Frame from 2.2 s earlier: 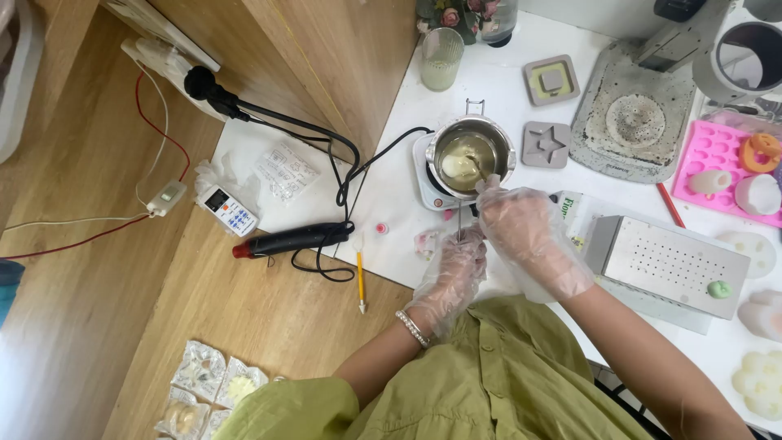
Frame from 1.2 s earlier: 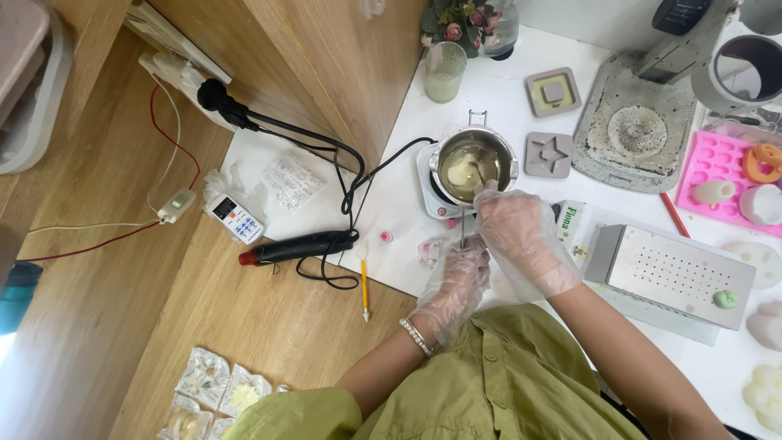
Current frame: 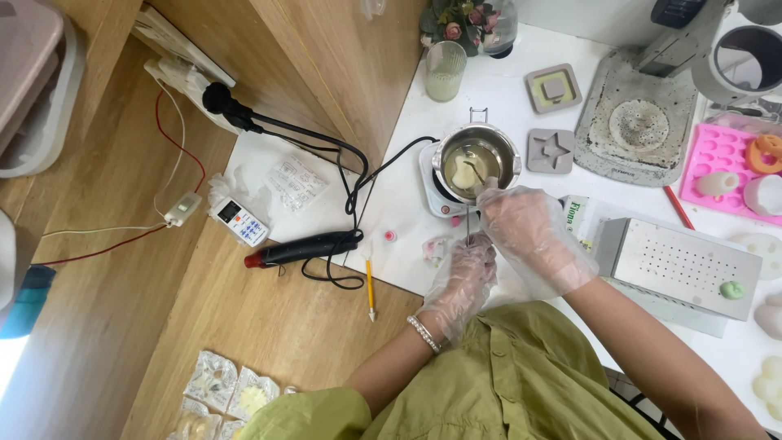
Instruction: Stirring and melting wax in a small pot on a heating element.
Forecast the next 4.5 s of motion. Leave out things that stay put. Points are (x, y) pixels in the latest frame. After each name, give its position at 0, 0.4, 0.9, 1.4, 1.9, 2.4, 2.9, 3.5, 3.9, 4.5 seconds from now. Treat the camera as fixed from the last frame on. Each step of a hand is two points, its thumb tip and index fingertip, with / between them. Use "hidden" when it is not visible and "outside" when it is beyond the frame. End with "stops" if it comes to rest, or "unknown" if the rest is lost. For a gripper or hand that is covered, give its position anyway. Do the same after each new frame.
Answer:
small metal stirring spoon: (480, 178) (476, 181) (496, 187) (485, 187) (492, 184) (484, 187) (490, 178) (480, 185) (478, 182) (471, 189)
left hand: (490, 239)/(490, 241) (489, 239)/(489, 246) (489, 229)/(500, 243) (488, 239)/(489, 244) (487, 238)/(494, 246) (488, 245)/(486, 246) (485, 234)/(492, 246) (487, 240)/(486, 245) (488, 245)/(484, 249) (499, 261)/(493, 255)
right hand: (484, 197)/(499, 198) (480, 197)/(486, 194) (508, 199)/(517, 208) (494, 208)/(502, 211) (507, 215)/(511, 214) (494, 217)/(499, 206) (501, 191)/(513, 203) (491, 205)/(496, 198) (483, 206)/(492, 200) (470, 224)/(472, 222)

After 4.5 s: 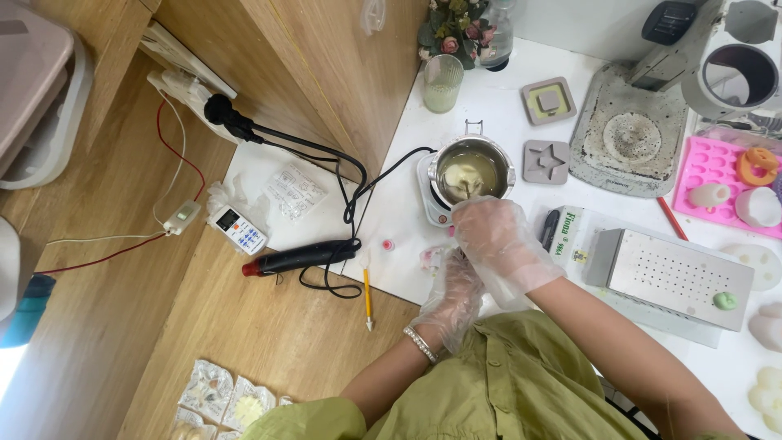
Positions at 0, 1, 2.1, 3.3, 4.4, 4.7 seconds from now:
small metal stirring spoon: (468, 193) (467, 190) (478, 197) (473, 191) (466, 184) (468, 177)
left hand: (495, 266)/(489, 260) (500, 261)/(493, 255) (498, 261)/(485, 243) (488, 255)/(484, 247) (484, 243)/(486, 245) (484, 246)/(484, 245)
right hand: (467, 228)/(469, 226) (461, 225)/(468, 217) (468, 234)/(461, 232) (465, 225)/(461, 224) (478, 199)/(485, 196) (479, 206)/(481, 204)

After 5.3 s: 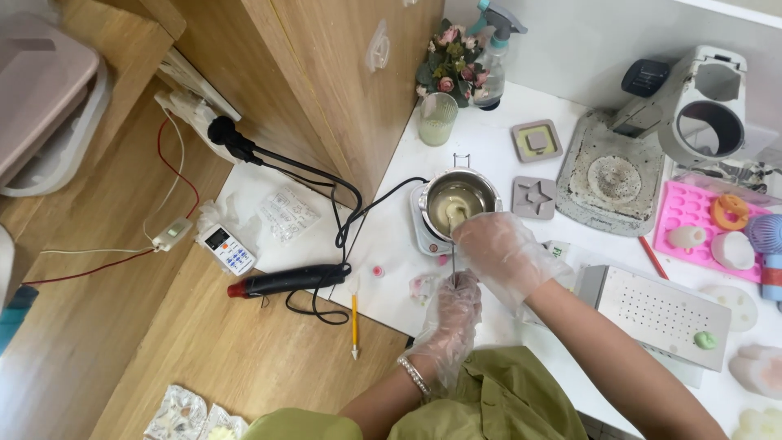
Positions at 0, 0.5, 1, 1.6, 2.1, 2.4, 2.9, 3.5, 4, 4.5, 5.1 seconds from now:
small metal stirring spoon: (464, 215) (456, 211) (474, 218) (491, 233) (478, 224) (466, 220) (461, 227) (459, 219) (463, 213) (475, 209) (466, 215)
left hand: (464, 278)/(466, 288) (475, 297)/(459, 275) (484, 291)/(478, 286) (476, 270)/(483, 280) (476, 280)/(474, 283) (478, 286)/(475, 287) (471, 283)/(470, 285) (467, 297)/(472, 292) (470, 273)/(469, 277) (467, 262)/(475, 276) (470, 272)/(475, 275)
right hand: (474, 244)/(471, 248) (449, 251)/(443, 251) (469, 253)/(464, 250) (499, 244)/(511, 261) (486, 238)/(494, 248) (477, 242)/(482, 231) (472, 244)/(479, 243) (464, 247)/(467, 247) (470, 237)/(473, 231) (487, 219)/(500, 230) (470, 226)/(484, 243)

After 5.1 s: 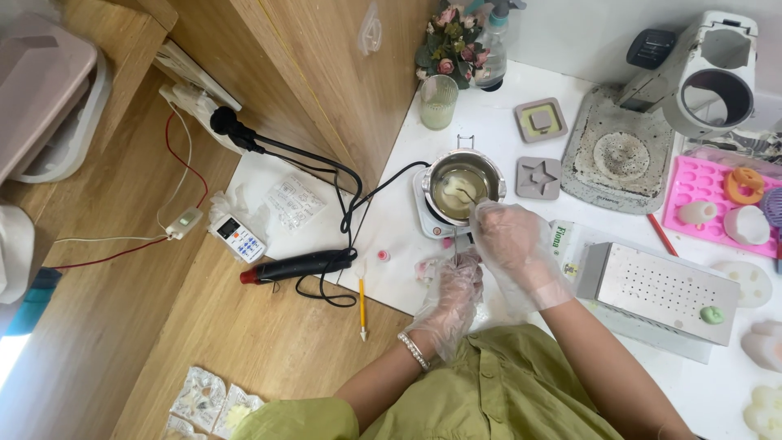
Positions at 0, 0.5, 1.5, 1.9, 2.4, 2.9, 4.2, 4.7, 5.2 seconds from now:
small metal stirring spoon: (472, 200) (473, 201) (477, 189) (476, 190) (474, 186) (472, 185) (473, 190) (492, 184) (491, 190)
right hand: (475, 211)/(491, 229) (480, 221)/(484, 226) (484, 194)/(501, 212) (482, 192)/(500, 207) (478, 191)/(493, 205) (478, 190)/(490, 199) (478, 216)/(482, 218) (504, 187)/(523, 209) (494, 215)/(507, 213)

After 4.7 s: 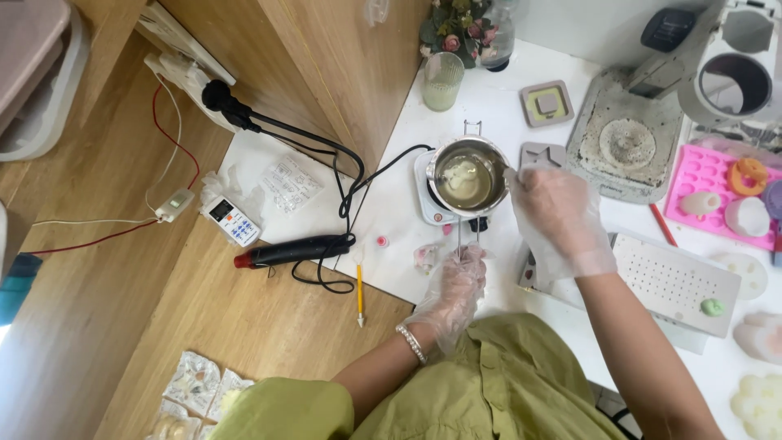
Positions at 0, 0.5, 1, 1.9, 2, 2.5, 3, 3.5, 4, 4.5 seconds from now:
small metal stirring spoon: (497, 171) (496, 177) (478, 177) (481, 174) (482, 174) (478, 172) (484, 172) (484, 170) (486, 179) (488, 168)
right hand: (510, 175)/(528, 198) (497, 203)/(511, 201) (486, 203)/(488, 203) (485, 180)/(501, 195) (486, 179)/(501, 192) (483, 179)/(501, 192) stops

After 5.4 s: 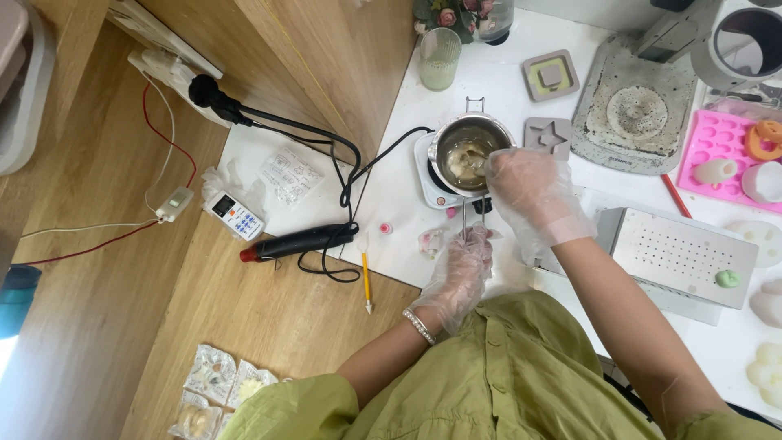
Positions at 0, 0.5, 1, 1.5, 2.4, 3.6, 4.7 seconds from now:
right hand: (487, 166)/(501, 177) (489, 167)/(503, 179) (495, 156)/(512, 175) (498, 159)/(508, 168) (495, 148)/(511, 167) (521, 141)/(518, 142) (507, 153)/(514, 158)

